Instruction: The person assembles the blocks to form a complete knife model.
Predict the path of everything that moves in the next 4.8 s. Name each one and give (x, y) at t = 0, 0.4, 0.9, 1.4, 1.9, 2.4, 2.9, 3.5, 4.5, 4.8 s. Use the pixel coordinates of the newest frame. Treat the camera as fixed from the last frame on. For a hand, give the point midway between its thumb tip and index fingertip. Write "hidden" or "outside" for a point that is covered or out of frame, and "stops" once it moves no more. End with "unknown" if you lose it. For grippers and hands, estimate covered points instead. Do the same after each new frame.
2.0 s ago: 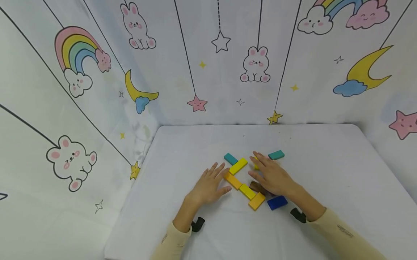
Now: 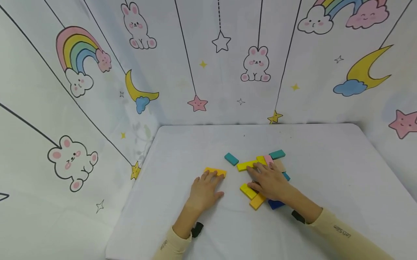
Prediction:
long orange block: (216, 172) (210, 168) (209, 162) (209, 157) (210, 153) (212, 151) (214, 149) hidden (216, 148) (215, 148)
long yellow block: (247, 165) (248, 164) (249, 161) (248, 157) (245, 154) (242, 152) (239, 150) stops
left hand: (225, 185) (220, 180) (219, 173) (219, 167) (220, 163) (221, 160) (224, 159) unknown
right hand: (249, 177) (250, 175) (250, 172) (249, 168) (245, 164) (240, 161) (236, 159) (232, 158) (235, 156) (240, 159)

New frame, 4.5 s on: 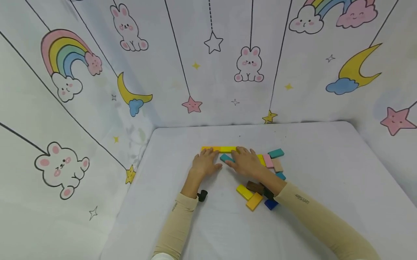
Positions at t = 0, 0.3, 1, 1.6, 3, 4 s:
short yellow block: (261, 160) (261, 160) (259, 159) (259, 158) (253, 156) (249, 152)
left hand: (221, 158) (222, 156) (229, 156) stops
right hand: (230, 157) (235, 160) (252, 166) (258, 168) (251, 164) (245, 161)

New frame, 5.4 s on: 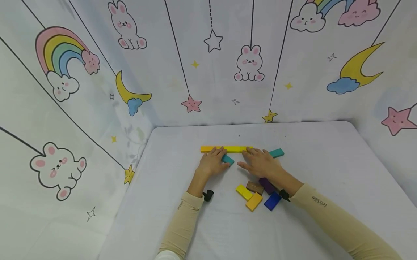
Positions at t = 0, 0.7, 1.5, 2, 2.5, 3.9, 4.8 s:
teal green block: (277, 153) (277, 153) (276, 152) (275, 152) (272, 151) (261, 149) (261, 149)
right hand: (242, 158) (249, 157) (270, 160) (273, 162) (272, 160) (259, 158) (261, 159)

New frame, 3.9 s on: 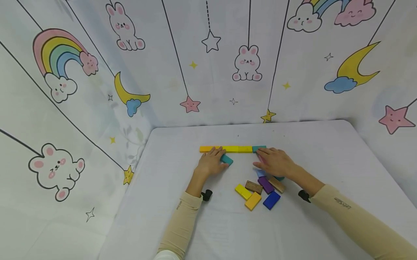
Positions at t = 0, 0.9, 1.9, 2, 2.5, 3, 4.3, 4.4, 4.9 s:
pink block: (261, 158) (261, 158) (269, 160) (269, 159) (275, 159) (275, 157) (272, 149) stops
right hand: (258, 158) (260, 159) (271, 166) (273, 166) (280, 167) (277, 170) (271, 159) stops

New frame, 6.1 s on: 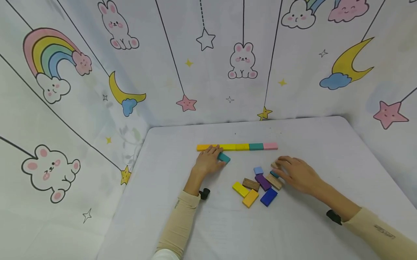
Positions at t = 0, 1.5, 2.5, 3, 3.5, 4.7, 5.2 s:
beige wooden block: (276, 165) (261, 160) (249, 158) (243, 157) (237, 156) (232, 152) (231, 152)
right hand: (277, 168) (264, 169) (249, 172) (243, 170) (237, 169) (230, 165) (229, 164)

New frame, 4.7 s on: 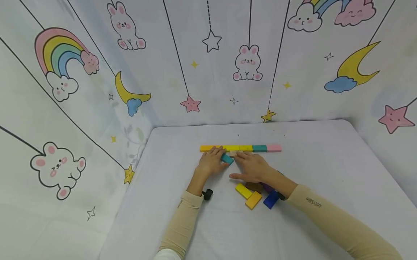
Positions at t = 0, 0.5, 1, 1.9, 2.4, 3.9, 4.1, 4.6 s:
teal blue block: (227, 159) (227, 159) (226, 158) (231, 161) (237, 165) (250, 157) stops
right hand: (233, 166) (233, 166) (230, 169) (233, 176) (240, 180) (251, 169) (250, 168) (248, 166)

